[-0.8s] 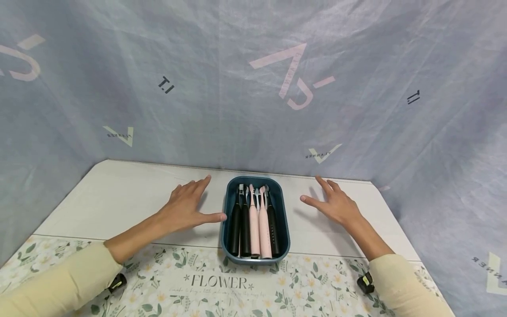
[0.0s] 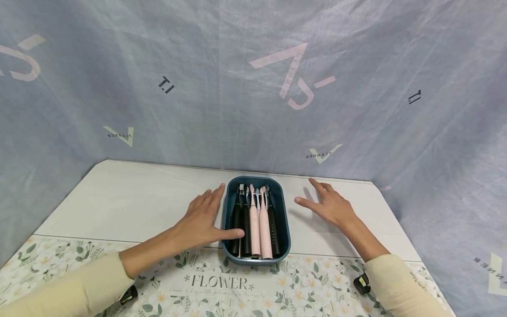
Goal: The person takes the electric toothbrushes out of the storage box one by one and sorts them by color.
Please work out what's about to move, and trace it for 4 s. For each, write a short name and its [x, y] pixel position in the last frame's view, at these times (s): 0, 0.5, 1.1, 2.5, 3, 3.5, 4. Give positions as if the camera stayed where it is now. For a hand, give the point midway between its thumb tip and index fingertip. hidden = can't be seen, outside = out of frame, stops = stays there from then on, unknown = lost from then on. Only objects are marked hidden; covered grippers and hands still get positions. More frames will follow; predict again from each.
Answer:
left hand: [233, 208] [240, 216] [244, 222] unknown
right hand: [306, 189] [302, 189] [297, 190] [271, 207] [269, 212] stops

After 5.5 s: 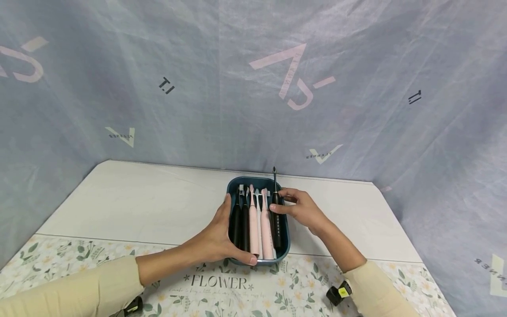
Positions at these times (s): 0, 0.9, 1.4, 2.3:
black electric toothbrush: [276, 210] [279, 195] [283, 189] [297, 178]
right hand: [274, 200] [278, 188] [283, 183] [295, 174]

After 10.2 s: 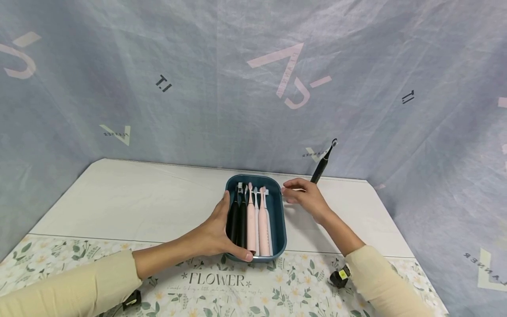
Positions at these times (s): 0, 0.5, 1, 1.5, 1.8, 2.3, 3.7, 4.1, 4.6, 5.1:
right hand: [284, 188] [276, 188] [262, 195] [254, 199] [251, 202] [249, 206] [244, 210] [245, 211] [245, 213] [248, 210]

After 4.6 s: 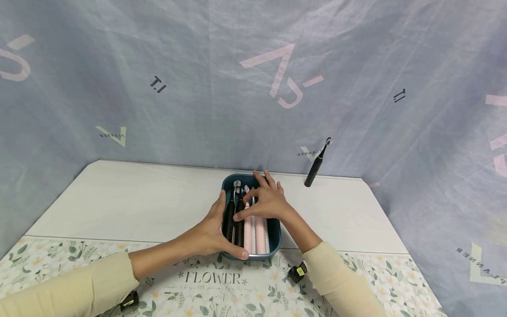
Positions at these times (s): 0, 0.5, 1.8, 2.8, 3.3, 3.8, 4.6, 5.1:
black electric toothbrush: [239, 215] [243, 210] [253, 185] [263, 175] [274, 173] [284, 171] [300, 169] [310, 171]
right hand: [241, 212] [244, 209] [255, 182] [263, 176] [274, 174] [282, 172] [299, 170] [309, 172]

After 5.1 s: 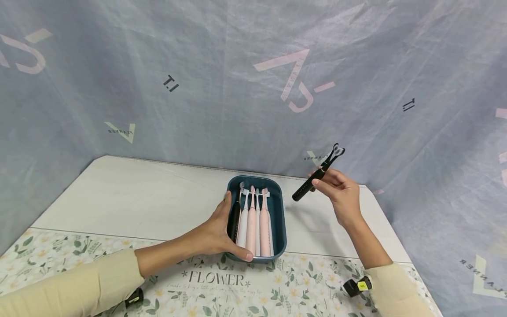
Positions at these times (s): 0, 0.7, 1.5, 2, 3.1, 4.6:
black electric toothbrush: [318, 175] [331, 175] [338, 175] [337, 173] [334, 171] [332, 171]
right hand: [316, 176] [330, 175] [338, 174] [338, 172] [335, 169] [338, 182]

